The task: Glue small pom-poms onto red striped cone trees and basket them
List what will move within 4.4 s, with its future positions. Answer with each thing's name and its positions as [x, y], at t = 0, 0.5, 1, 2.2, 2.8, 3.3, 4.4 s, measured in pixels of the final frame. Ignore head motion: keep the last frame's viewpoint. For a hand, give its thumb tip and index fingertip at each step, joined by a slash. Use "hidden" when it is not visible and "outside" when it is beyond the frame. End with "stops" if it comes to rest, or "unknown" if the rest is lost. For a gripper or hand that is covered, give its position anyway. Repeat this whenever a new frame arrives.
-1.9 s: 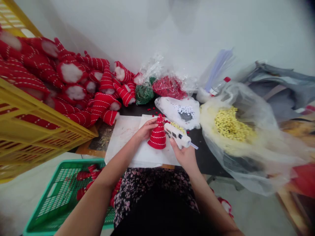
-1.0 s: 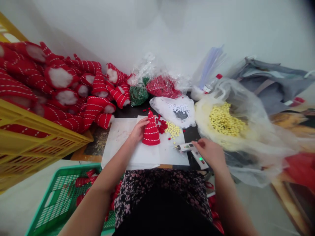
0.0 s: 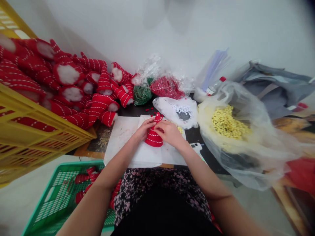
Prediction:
right hand: [156, 129]/[152, 131] [173, 136]/[171, 137] [170, 140]/[167, 141] [174, 134]/[171, 133] [163, 131]/[162, 131] [163, 132]/[161, 131] [166, 130]/[164, 130]

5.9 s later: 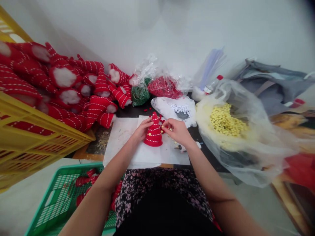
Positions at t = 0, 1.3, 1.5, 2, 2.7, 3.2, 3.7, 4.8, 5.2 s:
red striped cone tree: [154, 132] [153, 132] [153, 132] [152, 133] [136, 123] [142, 127] [139, 124] [134, 132] [122, 130]
clear bag of green pom-poms: [141, 93] [141, 93] [141, 93] [141, 93] [141, 93] [138, 91] [136, 91] [130, 106] [131, 107]
small yellow pom-pom: [150, 134] [148, 134] [148, 134] [148, 134] [129, 126] [134, 128] [131, 126] [126, 133] [114, 134]
small yellow pom-pom: [162, 132] [161, 132] [161, 132] [152, 126] [141, 118] hidden hidden hidden hidden
small white pom-pom: hidden hidden [171, 116] [156, 135] [134, 121] [141, 126] [137, 123] [134, 128] [122, 127]
left hand: [154, 124]/[157, 118] [153, 124]/[155, 118] [153, 123]/[155, 118] [153, 124]/[156, 119] [130, 114]/[133, 107] [136, 116]/[141, 110] [132, 115]/[136, 110] [127, 119]/[131, 114] [114, 120]/[115, 112]
right hand: [164, 128]/[163, 129] [179, 114]/[175, 114] [171, 118]/[170, 116] [157, 135]/[153, 138] [155, 115]/[151, 115] [148, 84]/[144, 81] [142, 80]/[137, 75] [144, 109]/[141, 95] [140, 109]/[134, 107]

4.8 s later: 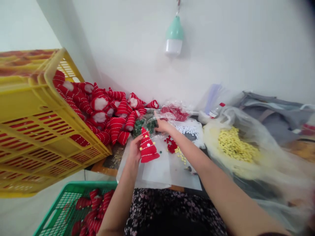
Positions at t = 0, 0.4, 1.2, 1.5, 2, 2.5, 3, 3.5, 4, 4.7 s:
red striped cone tree: [148, 148] [138, 146] [153, 166] [154, 166] [156, 168] [155, 167] [154, 166] [154, 166] [151, 166] [96, 228]
small yellow pom-pom: [141, 149] [131, 149] [146, 168] [147, 169] [150, 170] [148, 169] [148, 168] [147, 168] [144, 169] hidden
small white pom-pom: [148, 145] [138, 143] [153, 165] [155, 167] [159, 168] [156, 167] [156, 166] [155, 166] [151, 166] [99, 225]
small green pom-pom: hidden hidden [161, 126] [156, 147] [154, 151] [154, 150] [153, 150] [153, 149] [149, 149] hidden
left hand: [144, 136]/[147, 133] [133, 136]/[134, 130] [149, 154]/[153, 148] [151, 155]/[152, 149] [154, 155]/[154, 150] [153, 155]/[154, 150] [152, 155]/[153, 149] [152, 155]/[154, 149] [147, 154]/[151, 148] [90, 215]/[91, 206]
right hand: [156, 128]/[154, 116] [153, 128]/[148, 126] [162, 129]/[158, 127] [157, 149]/[157, 148] [155, 151]/[153, 153] [164, 146]/[159, 143] [160, 156]/[160, 154] [160, 157]/[157, 152] [166, 151]/[162, 151] [159, 150]/[159, 149]

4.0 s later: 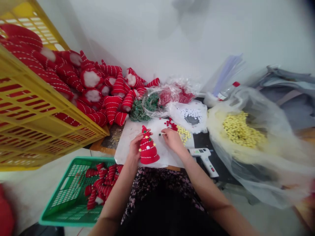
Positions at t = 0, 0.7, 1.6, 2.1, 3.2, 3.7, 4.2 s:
red striped cone tree: [148, 148] [98, 196] hidden hidden hidden hidden hidden
clear bag of green pom-poms: [145, 107] [145, 107] [148, 108] [150, 119] [151, 117] [149, 119] [150, 114]
small white pom-pom: [148, 147] [100, 194] hidden hidden hidden hidden hidden
left hand: [144, 137]/[149, 131] [91, 186]/[93, 179] [146, 112]/[142, 112] unknown
right hand: [164, 134]/[160, 133] [157, 132]/[157, 131] [155, 99]/[157, 102] [155, 108]/[161, 113] [158, 113]/[156, 113] [159, 104]/[159, 107] [163, 117]/[159, 108]

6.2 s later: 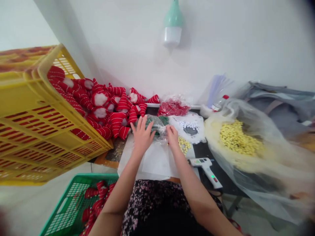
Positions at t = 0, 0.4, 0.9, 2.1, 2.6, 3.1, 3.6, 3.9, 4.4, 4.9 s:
clear bag of green pom-poms: [157, 127] [157, 130] [154, 134] [160, 135] [160, 137] [148, 137] [149, 139] [153, 139] [152, 142] [156, 141]
left hand: [153, 132]/[152, 127] [150, 124]/[150, 128] [159, 130]/[161, 124] [155, 134]/[159, 133] [150, 143]/[153, 137] [127, 148]/[128, 147] [129, 151]/[125, 150] [125, 148]/[117, 147] [146, 158]/[135, 148] [153, 143]/[157, 141]
right hand: [167, 126]/[166, 129] [165, 129]/[166, 129] [164, 130]/[164, 128] [168, 139]/[169, 131] [166, 152]/[166, 147] [161, 130]/[157, 125] [155, 151]/[155, 141] [175, 142]/[179, 135] [168, 147]/[172, 135] [168, 138]/[166, 137]

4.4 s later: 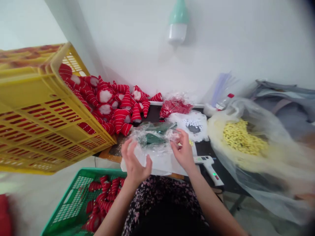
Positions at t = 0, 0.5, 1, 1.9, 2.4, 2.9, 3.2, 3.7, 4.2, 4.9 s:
clear bag of green pom-poms: [155, 136] [163, 136] [157, 129] [156, 131] [169, 129] [173, 127] [168, 126] [173, 125] [189, 128] [189, 128]
left hand: [148, 152]/[139, 142] [156, 137]/[160, 135] [149, 147]/[152, 139] [139, 140]/[140, 136] [160, 142]/[161, 145] [166, 142]/[168, 143] [167, 138]/[170, 136] [166, 137]/[169, 129] [176, 142]/[183, 143] [167, 157]/[174, 158]
right hand: [170, 142]/[175, 130] [170, 134]/[168, 133] [162, 116]/[158, 117] [166, 118]/[161, 115] [169, 140]/[171, 141] [174, 138]/[175, 135] [180, 137]/[177, 139] [196, 140]/[197, 137] [187, 156]/[195, 155] [182, 167]/[180, 165]

